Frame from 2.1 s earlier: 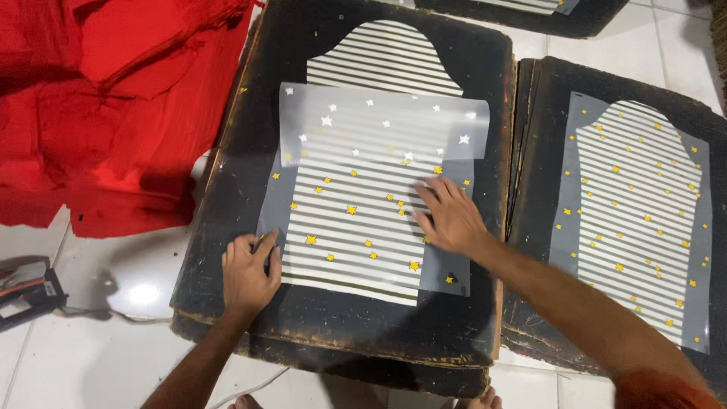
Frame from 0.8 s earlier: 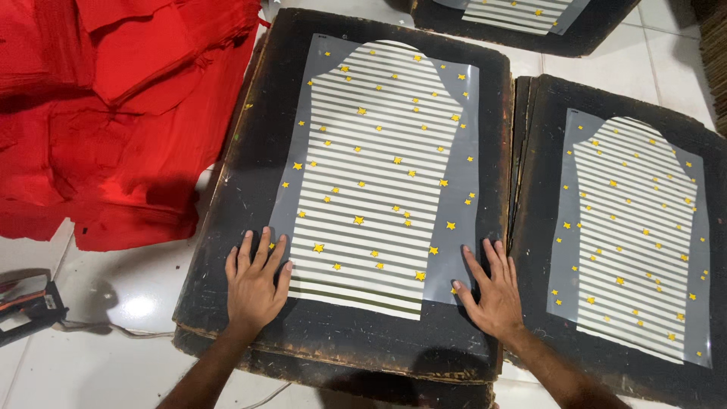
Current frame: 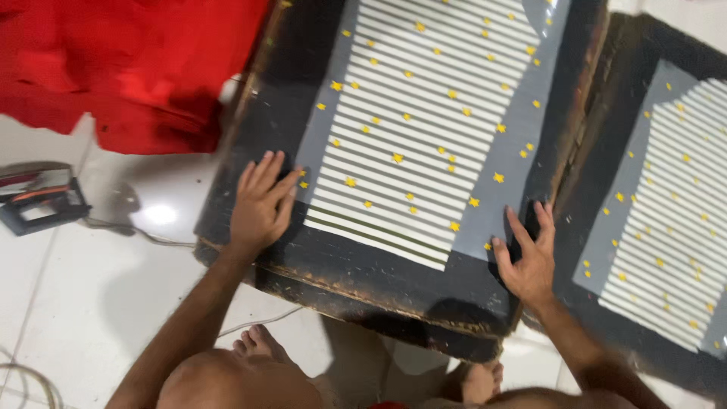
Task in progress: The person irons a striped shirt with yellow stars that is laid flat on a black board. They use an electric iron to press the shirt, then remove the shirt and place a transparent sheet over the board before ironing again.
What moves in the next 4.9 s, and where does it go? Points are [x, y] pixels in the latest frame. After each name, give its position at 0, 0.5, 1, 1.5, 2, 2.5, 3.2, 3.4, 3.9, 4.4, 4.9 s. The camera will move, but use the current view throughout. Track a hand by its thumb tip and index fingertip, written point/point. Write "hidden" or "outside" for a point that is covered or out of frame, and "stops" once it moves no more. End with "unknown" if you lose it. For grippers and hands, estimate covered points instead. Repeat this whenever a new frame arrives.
left hand: [292, 190]/[302, 171] [295, 191]/[295, 177] [300, 195]/[300, 180] [262, 179]/[270, 157] [297, 185]/[299, 166] [298, 189]/[299, 169] [308, 171]/[314, 136] [307, 166]/[311, 134] [300, 164]/[303, 134] [301, 169]/[302, 141] [305, 167]/[305, 140]
right hand: [495, 239]/[506, 214] [494, 241]/[503, 219] [494, 241]/[498, 225] [489, 239]/[496, 223] [496, 239]/[499, 224] [501, 237]/[505, 218] [476, 252]/[498, 226] [472, 251]/[496, 226] [458, 249]/[483, 228] stops

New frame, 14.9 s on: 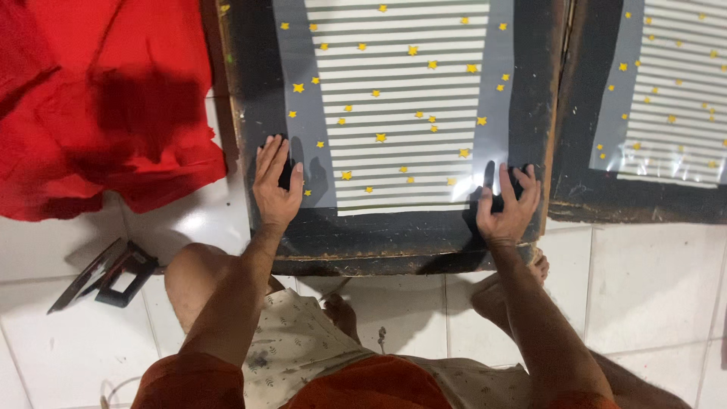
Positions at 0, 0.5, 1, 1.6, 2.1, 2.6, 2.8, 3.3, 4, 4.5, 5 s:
electric iron with cord: [111, 275] [111, 275] [104, 267] [228, 241] [362, 183] [346, 165] [345, 163] [345, 164] [355, 137] [373, 129] [399, 132]
left hand: [299, 163]/[287, 142] [116, 324]/[111, 330] [117, 278]/[123, 281] [230, 268]/[240, 258] [323, 204]/[312, 192] [332, 202]/[331, 184] [336, 201]/[337, 188] [338, 201]/[338, 192] [325, 199]/[330, 192] [340, 185]/[341, 170] [356, 188]/[338, 174]
right hand: [484, 188]/[498, 167] [512, 201]/[515, 181] [442, 190]/[443, 174] [241, 301]/[236, 236] [363, 188]/[365, 159] [343, 168]/[352, 152] [343, 166]/[355, 151] [344, 166]/[355, 151] [348, 124]/[363, 113] [346, 128]/[359, 111] [368, 115]/[371, 111]

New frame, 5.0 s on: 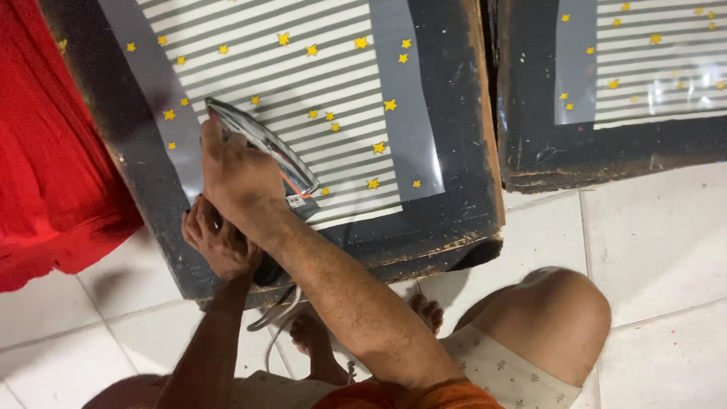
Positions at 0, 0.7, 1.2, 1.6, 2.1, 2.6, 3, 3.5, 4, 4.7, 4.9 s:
electric iron with cord: [261, 153] [263, 170] [268, 164] [297, 151] [304, 154] [319, 146] [322, 144] [332, 135] [361, 142] [347, 147] [344, 148]
left hand: [255, 219]/[236, 204] [226, 223]/[218, 201] [222, 195]/[200, 172] [254, 190]/[213, 162] [259, 189]/[228, 159] [255, 192]/[226, 162] [256, 192]/[224, 162] [263, 189]/[243, 158] [267, 188]/[243, 157] [260, 185]/[239, 155] [261, 189]/[233, 159]
right hand: [213, 144]/[215, 139] [249, 155]/[255, 140] [248, 154]/[261, 140] [254, 173]/[266, 144] [263, 166]/[261, 139] [297, 153]/[309, 133] [309, 135]/[320, 118] [306, 124]/[323, 119] [309, 125]/[320, 116] [318, 128]/[336, 116] [316, 130]/[335, 122]

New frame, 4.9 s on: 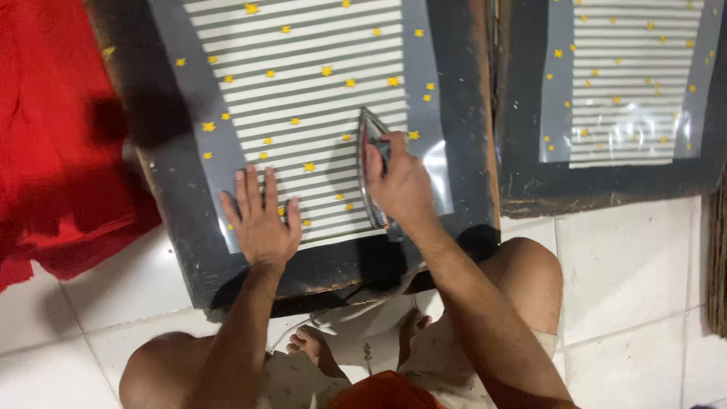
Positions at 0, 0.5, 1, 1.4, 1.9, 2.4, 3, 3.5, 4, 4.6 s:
electric iron with cord: [383, 169] [384, 125] [387, 109] [386, 113] [379, 98] [385, 84] [336, 78] [340, 79] stops
left hand: [294, 200]/[272, 171] [289, 201]/[266, 169] [290, 199]/[266, 168] [288, 198]/[265, 167] [287, 200]/[262, 168] [289, 202]/[265, 171] [285, 201]/[258, 172] [249, 217]/[217, 191] [350, 331]/[330, 312] [186, 353]/[186, 408]
right hand: [363, 152]/[375, 146] [389, 83]/[395, 86] [395, 73]/[405, 79] [398, 72]/[405, 79] [380, 53]/[395, 63] [386, 27]/[402, 34] [316, 41]/[330, 33] [315, 44]/[324, 13] [316, 41]/[330, 26] [317, 38]/[331, 22]

